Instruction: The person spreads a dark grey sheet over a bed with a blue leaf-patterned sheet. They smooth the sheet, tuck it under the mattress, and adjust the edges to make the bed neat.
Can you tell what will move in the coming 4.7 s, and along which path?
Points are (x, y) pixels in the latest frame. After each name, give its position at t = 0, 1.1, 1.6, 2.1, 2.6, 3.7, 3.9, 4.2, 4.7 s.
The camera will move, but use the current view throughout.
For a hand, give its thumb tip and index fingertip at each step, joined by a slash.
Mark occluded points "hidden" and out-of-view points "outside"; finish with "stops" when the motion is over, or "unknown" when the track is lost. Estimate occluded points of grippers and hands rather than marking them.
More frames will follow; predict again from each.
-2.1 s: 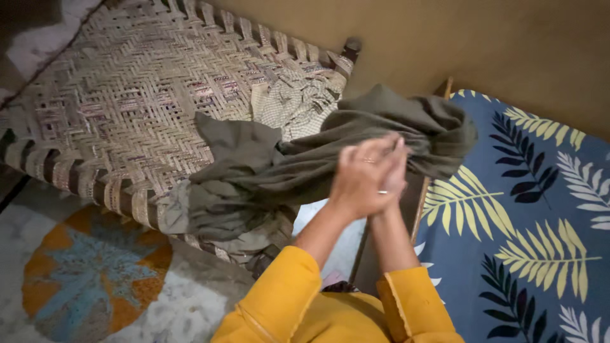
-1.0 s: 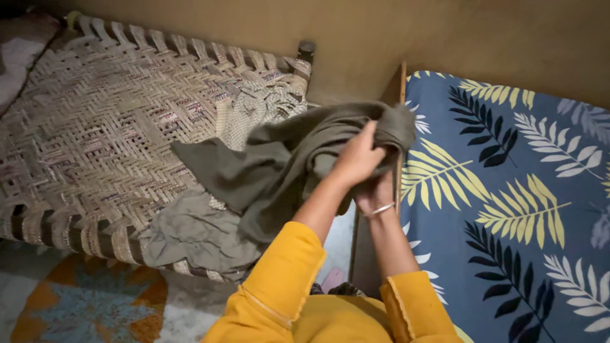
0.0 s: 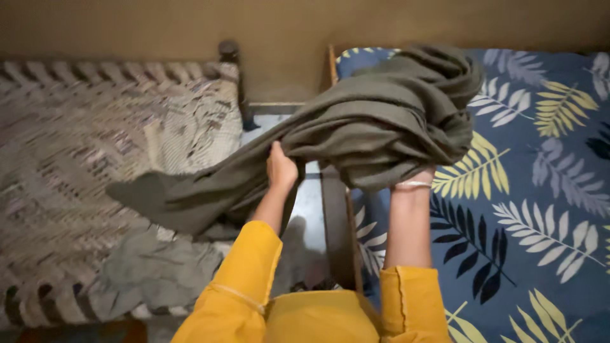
dark grey sheet: (334, 129) (505, 177) (524, 197) (529, 194) (559, 180) (543, 153) (525, 154) (540, 149) (543, 128)
left hand: (288, 149)/(282, 140) (492, 178)/(478, 167) (450, 207)/(444, 204) (453, 196)/(443, 195) (486, 177)/(475, 188) (486, 64)/(492, 67) (469, 86)/(456, 87) (470, 181)/(492, 159) (471, 107)/(486, 100)
right hand: (439, 125)/(416, 105) (565, 220)/(554, 215) (502, 251)/(495, 262) (496, 257)/(481, 257) (565, 223)/(540, 213) (549, 260)/(540, 248) (511, 243)/(503, 236) (531, 182)/(525, 178) (590, 215)/(584, 201)

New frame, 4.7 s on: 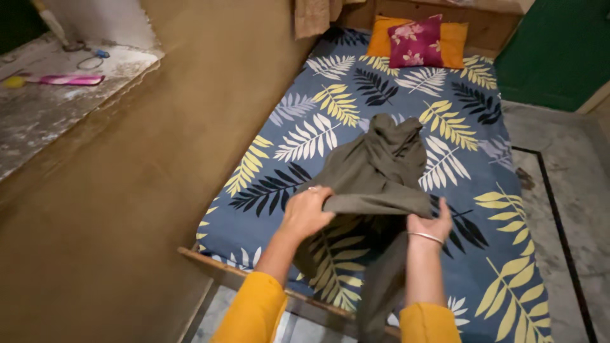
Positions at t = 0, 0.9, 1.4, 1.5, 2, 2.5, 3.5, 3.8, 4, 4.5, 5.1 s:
dark grey sheet: (372, 176) (357, 183) (356, 189) (359, 185) (390, 42) (382, 124) (383, 177) (384, 173) (385, 166) stops
left hand: (329, 210)/(329, 195) (287, 219)/(283, 206) (292, 182)/(290, 198) (297, 163)/(306, 174) outside (285, 156)/(278, 136) (293, 249)/(280, 247) (273, 225)/(269, 225) (266, 214)/(266, 212) (294, 215)/(301, 221) (280, 212)/(275, 210)
right hand: (443, 196)/(427, 188) (429, 237)/(422, 239) (405, 221)/(402, 224) (404, 201)/(401, 202) (603, 0)/outside (523, 213)/(536, 206) (442, 286)/(447, 296) (455, 293)/(454, 306) (471, 278)/(472, 283) (494, 286)/(486, 278) (504, 299)/(508, 303)

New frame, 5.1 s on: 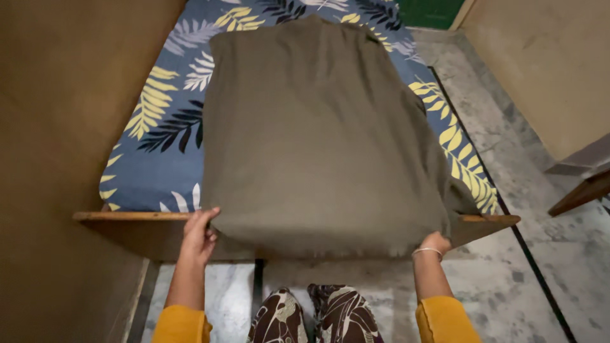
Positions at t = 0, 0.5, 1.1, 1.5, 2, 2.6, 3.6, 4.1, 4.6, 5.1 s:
dark grey sheet: (319, 133) (326, 131) (315, 134) (301, 145) (281, 141) (284, 136) (318, 114) (306, 114) (317, 119) (330, 117)
left hand: (217, 210)/(210, 209) (253, 239)/(249, 228) (224, 179)/(225, 182) (131, 194)/(120, 197) (114, 235)/(112, 237) (267, 237)/(258, 221) (377, 180)/(360, 174) (411, 173)/(402, 177) (389, 171)/(382, 173) (416, 188)/(415, 188)
right hand: (434, 229)/(437, 231) (255, 215)/(259, 203) (243, 217)/(254, 198) (167, 264)/(158, 228) (279, 232)/(282, 220) (340, 245)/(338, 236) (398, 181)/(404, 170) (399, 187)/(395, 185) (406, 167)/(396, 159) (394, 142)/(383, 141)

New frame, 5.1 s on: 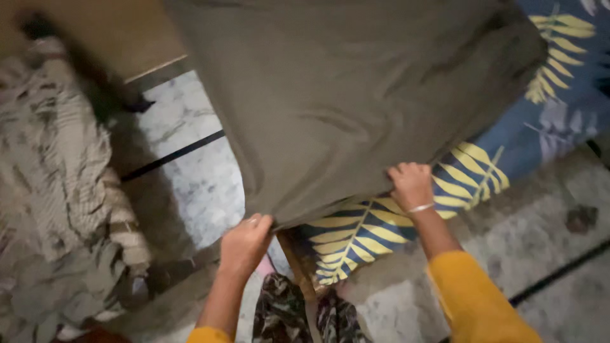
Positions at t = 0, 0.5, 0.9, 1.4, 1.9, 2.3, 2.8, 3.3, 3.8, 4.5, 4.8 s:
dark grey sheet: (348, 62) (321, 105) (307, 122) (326, 64) stops
left hand: (274, 228)/(267, 226) (245, 300)/(242, 285) (225, 320)/(230, 295) (236, 338)/(231, 309) (170, 318)/(170, 271) (49, 230)/(49, 183) outside outside outside outside outside
right hand: (396, 188)/(390, 171) (379, 229)/(364, 213) (377, 251)/(376, 252) (244, 333)/(246, 306) (157, 311)/(176, 271) (54, 213)/(83, 179) outside/(22, 64) outside outside outside outside

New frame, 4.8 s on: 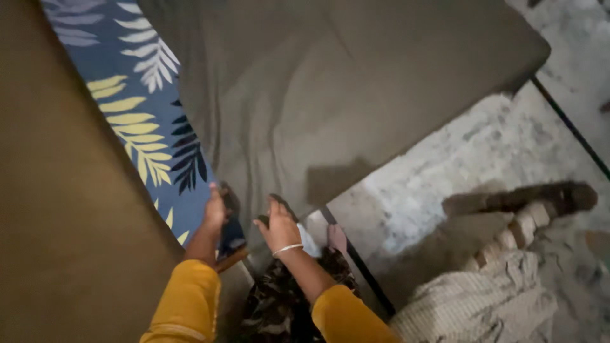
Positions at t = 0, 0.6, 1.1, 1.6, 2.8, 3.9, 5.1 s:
dark grey sheet: (324, 71) (303, 94) (288, 103) (309, 103) (400, 45) outside (358, 40)
left hand: (213, 186)/(226, 192) (218, 183)/(220, 188) (170, 189)/(175, 192) (194, 200)/(183, 199) (503, 88)/(484, 76) outside (495, 6)/(492, 8)
right hand: (256, 223)/(271, 199) (253, 253)/(255, 248) (224, 270)/(230, 256) (247, 255)/(250, 231) (503, 94)/(507, 71) (522, 14)/(521, 11) (510, 13)/(509, 17)

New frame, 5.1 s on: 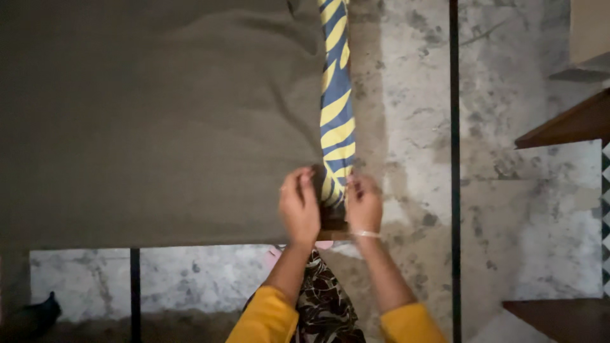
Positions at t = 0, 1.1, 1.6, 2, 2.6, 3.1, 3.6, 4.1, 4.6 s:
dark grey sheet: (152, 95) (110, 134) (66, 136) (66, 136) (69, 76) (65, 95) (68, 94) (79, 80) (77, 94)
left hand: (307, 179)/(309, 175) (332, 296)/(329, 285) outside/(210, 308) (165, 265)/(156, 238) (129, 145)/(116, 121) (98, 131)/(104, 115) (101, 130)/(104, 119) (84, 126)/(61, 111) (102, 207)/(86, 199)
right hand: (349, 182)/(352, 182) (351, 297)/(341, 282) (227, 339)/(221, 303) (226, 238)/(232, 206) (315, 137)/(322, 130) (331, 129)/(345, 125) (341, 120)/(338, 125) (341, 111)/(355, 101) (346, 189)/(338, 186)

